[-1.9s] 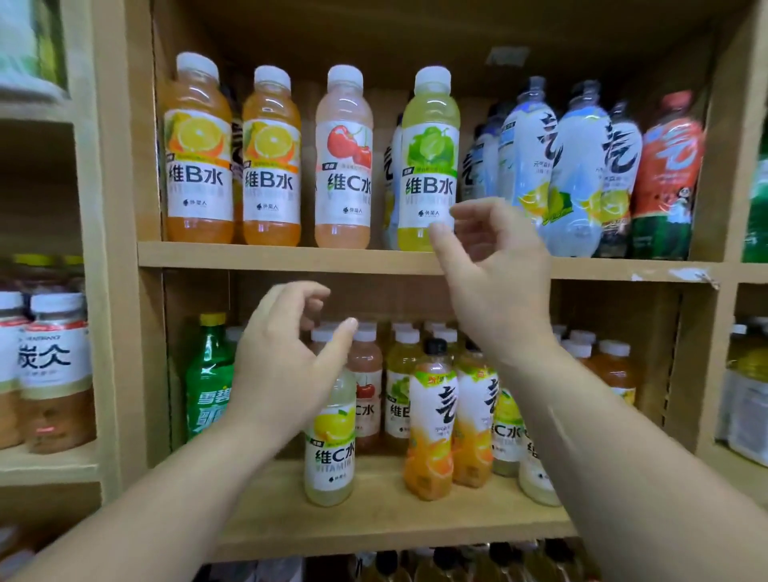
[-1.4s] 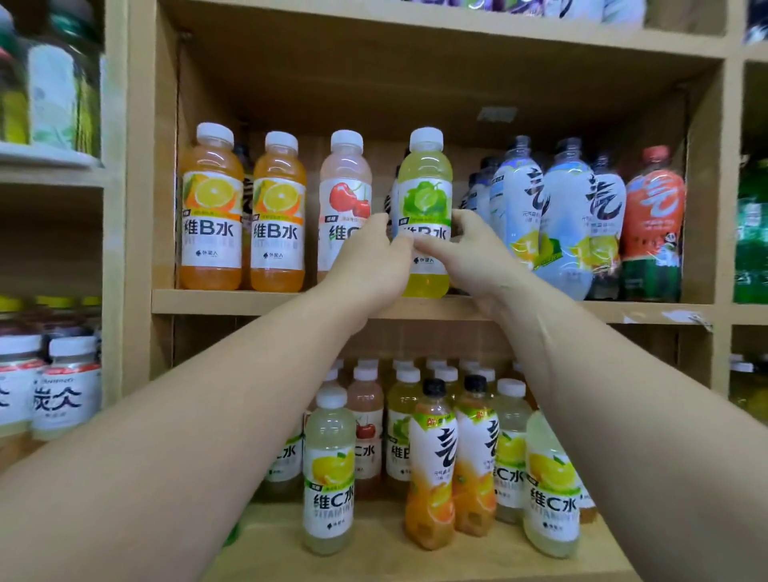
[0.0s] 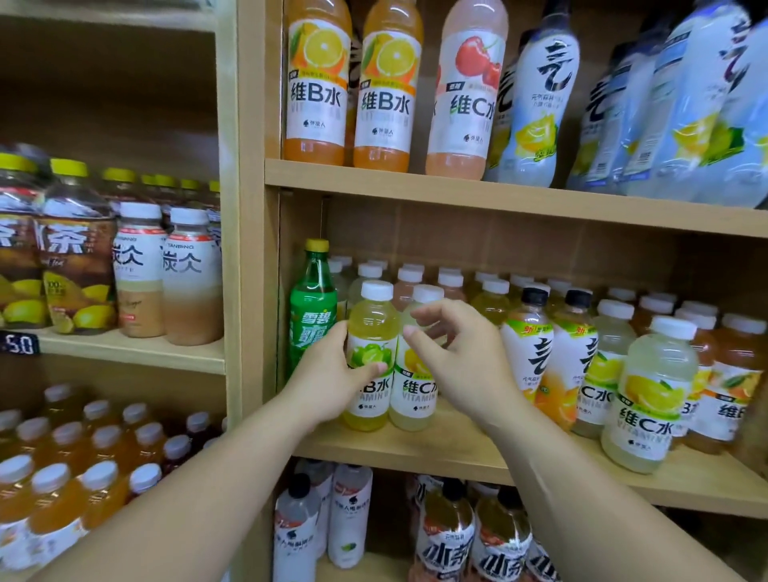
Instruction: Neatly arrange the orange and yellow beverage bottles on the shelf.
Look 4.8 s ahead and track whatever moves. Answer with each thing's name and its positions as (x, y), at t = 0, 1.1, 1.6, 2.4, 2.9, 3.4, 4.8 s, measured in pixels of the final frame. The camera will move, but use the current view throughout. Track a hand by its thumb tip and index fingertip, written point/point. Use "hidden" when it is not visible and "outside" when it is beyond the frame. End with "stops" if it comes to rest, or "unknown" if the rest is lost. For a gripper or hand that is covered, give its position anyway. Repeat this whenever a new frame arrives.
green Sprite bottle: (312, 306) (313, 334) (308, 312) (341, 393) (379, 419) (487, 437) outside
pink cherry vitamin C water bottle: (467, 84) (467, 84) (469, 80) (518, 305) (470, 378) (536, 400) (536, 400)
left hand: (389, 364)/(379, 332) (334, 256)/(323, 262) (311, 201)/(313, 213) (362, 288)/(358, 293) (403, 326)/(401, 325) (512, 339)/(513, 338) outside
right hand: (406, 328)/(411, 317) (377, 293)/(382, 273) (452, 98)/(474, 116) (491, 335)/(498, 328) (447, 407)/(471, 390) (532, 402)/(505, 409) outside

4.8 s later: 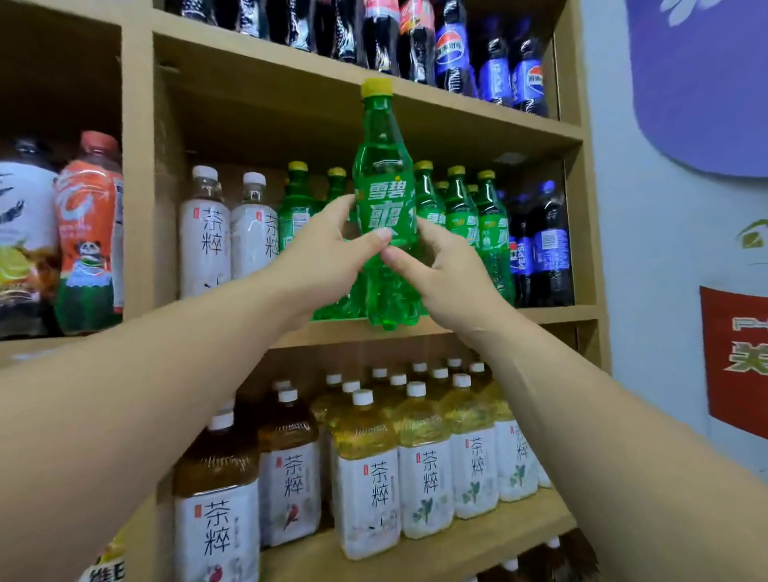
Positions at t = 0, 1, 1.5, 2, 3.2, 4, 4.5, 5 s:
green Sprite bottle: (385, 206) (399, 237) (395, 240) (388, 239) hidden hidden hidden hidden
left hand: (389, 228)/(387, 202) (406, 266)/(371, 222) (399, 281)/(369, 228) (379, 262)/(356, 222) outside outside unknown
right hand: (387, 249)/(392, 216) (407, 280)/(421, 253) (406, 291)/(417, 249) (400, 288)/(412, 261) outside outside unknown

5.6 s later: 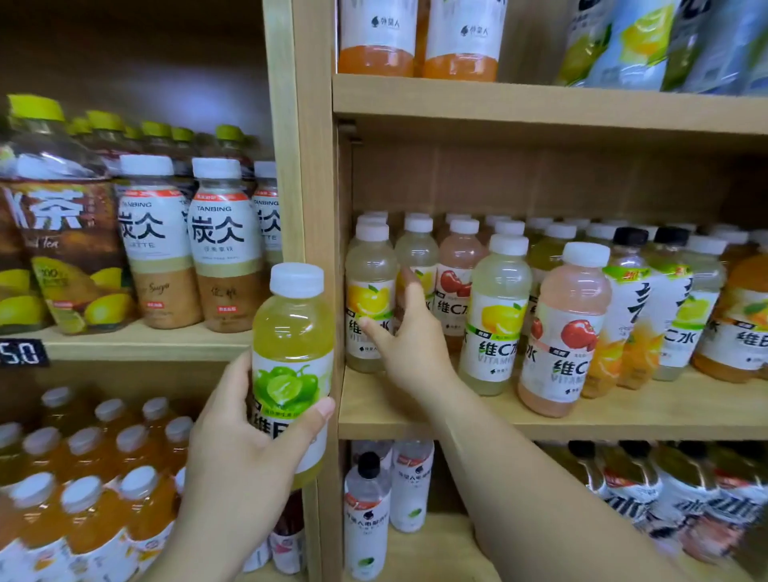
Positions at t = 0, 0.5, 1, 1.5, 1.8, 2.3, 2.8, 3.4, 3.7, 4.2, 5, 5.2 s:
green lime vitamin B water bottle: (293, 374) (332, 372) (331, 382) (323, 386) (310, 388) (352, 374) (451, 353) (441, 334) (432, 335) (430, 334) (525, 330) (546, 324)
pink cherry vitamin C water bottle: (564, 332) (564, 332) (564, 332) (564, 332) (564, 332) (564, 332) (566, 329) (472, 299) (470, 299) (473, 299) (485, 300) (485, 300)
pale lemon vitamin C water bottle: (496, 316) (494, 301) (439, 303) (431, 301) (425, 298) (440, 299) stops
black-capped orange sparkling water bottle: (619, 312) (619, 312) (619, 312) (619, 312) (619, 312) (619, 312) (619, 312) (619, 312) (619, 312) (619, 312) (620, 319) (689, 330)
left hand: (329, 410)/(305, 367) (377, 410)/(333, 357) (367, 411)/(334, 370) (362, 412)/(329, 370) (349, 412)/(316, 365) (384, 407)/(358, 359) (467, 379)/(442, 332) (456, 360)/(430, 318) (451, 369)/(422, 321) (444, 383)/(407, 321) (534, 385)/(497, 320) (549, 372)/(520, 315)
right hand: (360, 319)/(401, 266) (453, 314)/(526, 264) (442, 336)/(491, 284) (436, 344)/(466, 302) (411, 335)/(443, 303) (424, 326)/(453, 286) (542, 356)/(587, 315) (455, 333)/(488, 308) (452, 336)/(480, 311) (454, 338)/(483, 302) (594, 357)/(644, 317) (653, 368)/(708, 331)

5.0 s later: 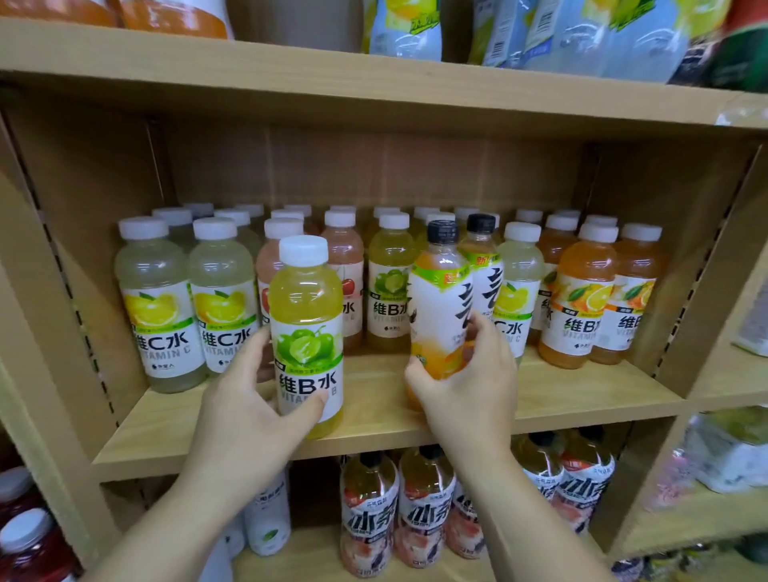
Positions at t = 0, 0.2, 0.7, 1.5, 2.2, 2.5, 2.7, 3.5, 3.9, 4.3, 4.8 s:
green lime vitamin B water bottle: (306, 336) (341, 327) (397, 300) (397, 311) stops
black-capped orange sparkling water bottle: (439, 314) (504, 322) (505, 323) (575, 315) (578, 269) (539, 30) outside outside stops
black-capped orange sparkling water bottle: (482, 276) (482, 276) (482, 276) (474, 302) (464, 257) outside outside outside outside stops
orange vitamin B water bottle: (58, 10) (58, 10) (58, 10) (58, 10) (58, 10) (58, 10) (58, 10) (58, 10) (58, 10) outside outside
orange vitamin B water bottle: (174, 16) (174, 16) (174, 16) (174, 16) (174, 16) (174, 16) (174, 16) (174, 16) (174, 16) outside outside
left hand: (331, 396)/(293, 325) (359, 378)/(328, 316) (415, 339)/(377, 304) (491, 325)/(439, 284) (482, 293)/(445, 236) (287, 84)/outside outside outside outside outside outside
right hand: (410, 357)/(463, 310) (466, 365)/(522, 321) (477, 367)/(523, 319) (549, 357)/(565, 328) (533, 340)/(558, 293) (517, 139)/(494, 119) outside outside outside outside outside

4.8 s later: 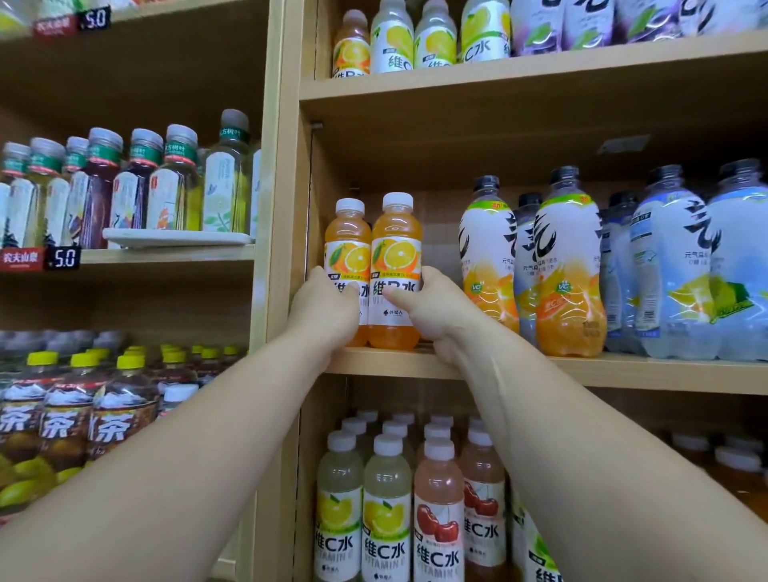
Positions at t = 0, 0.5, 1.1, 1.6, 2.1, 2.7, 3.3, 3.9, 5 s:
pale lemon vitamin C water bottle: (701, 556) (701, 556) (701, 556) (701, 556) (701, 556) (701, 556) (701, 556) (701, 556) outside
orange vitamin B water bottle: (347, 271) (351, 270) (330, 257) (485, 425) outside outside outside outside outside
orange vitamin B water bottle: (395, 271) (399, 271) (397, 252) (589, 426) outside outside outside outside outside
left hand: (353, 278)/(342, 279) (365, 279)/(345, 276) (342, 275)/(333, 260) (514, 496)/(480, 414) outside outside outside outside outside/(591, 572)
right hand: (376, 286)/(387, 280) (383, 285)/(395, 279) (379, 268)/(399, 249) (575, 467)/(595, 406) outside outside outside outside outside/(629, 581)

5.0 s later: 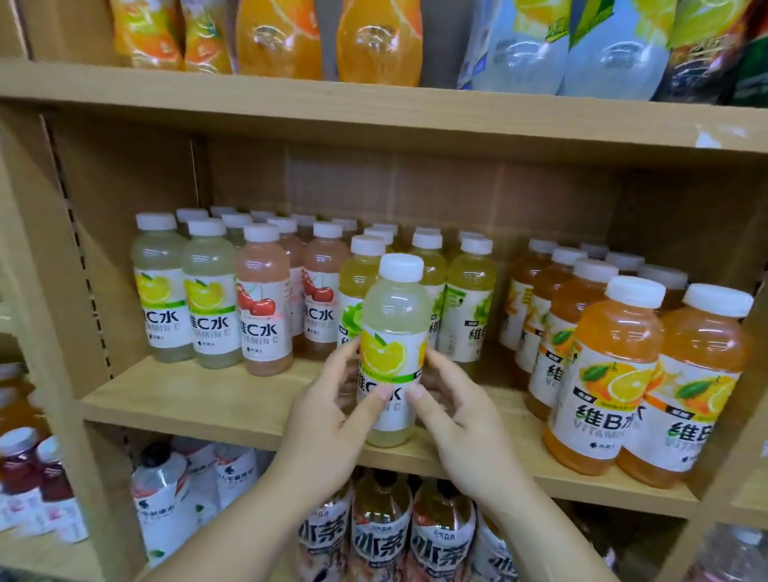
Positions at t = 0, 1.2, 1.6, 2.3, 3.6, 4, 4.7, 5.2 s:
pale lemon vitamin C water bottle: (394, 350) (142, 306) (143, 295) stops
black-capped orange sparkling water bottle: (379, 30) (379, 30) (379, 30) outside outside outside outside outside
black-capped orange sparkling water bottle: (278, 30) (278, 30) (278, 30) outside outside outside outside outside
left hand: (390, 386)/(373, 335) (113, 362)/(98, 308) (57, 302)/(79, 254) outside (118, 26)/outside (119, 34)/outside (109, 37)/outside (81, 29)/(77, 7)
right hand: (408, 388)/(411, 344) (148, 357)/(167, 328) (145, 285)/(152, 267) outside (146, 1)/outside (164, 6)/outside (140, 15)/(198, 14) (134, 23)/(194, 30)

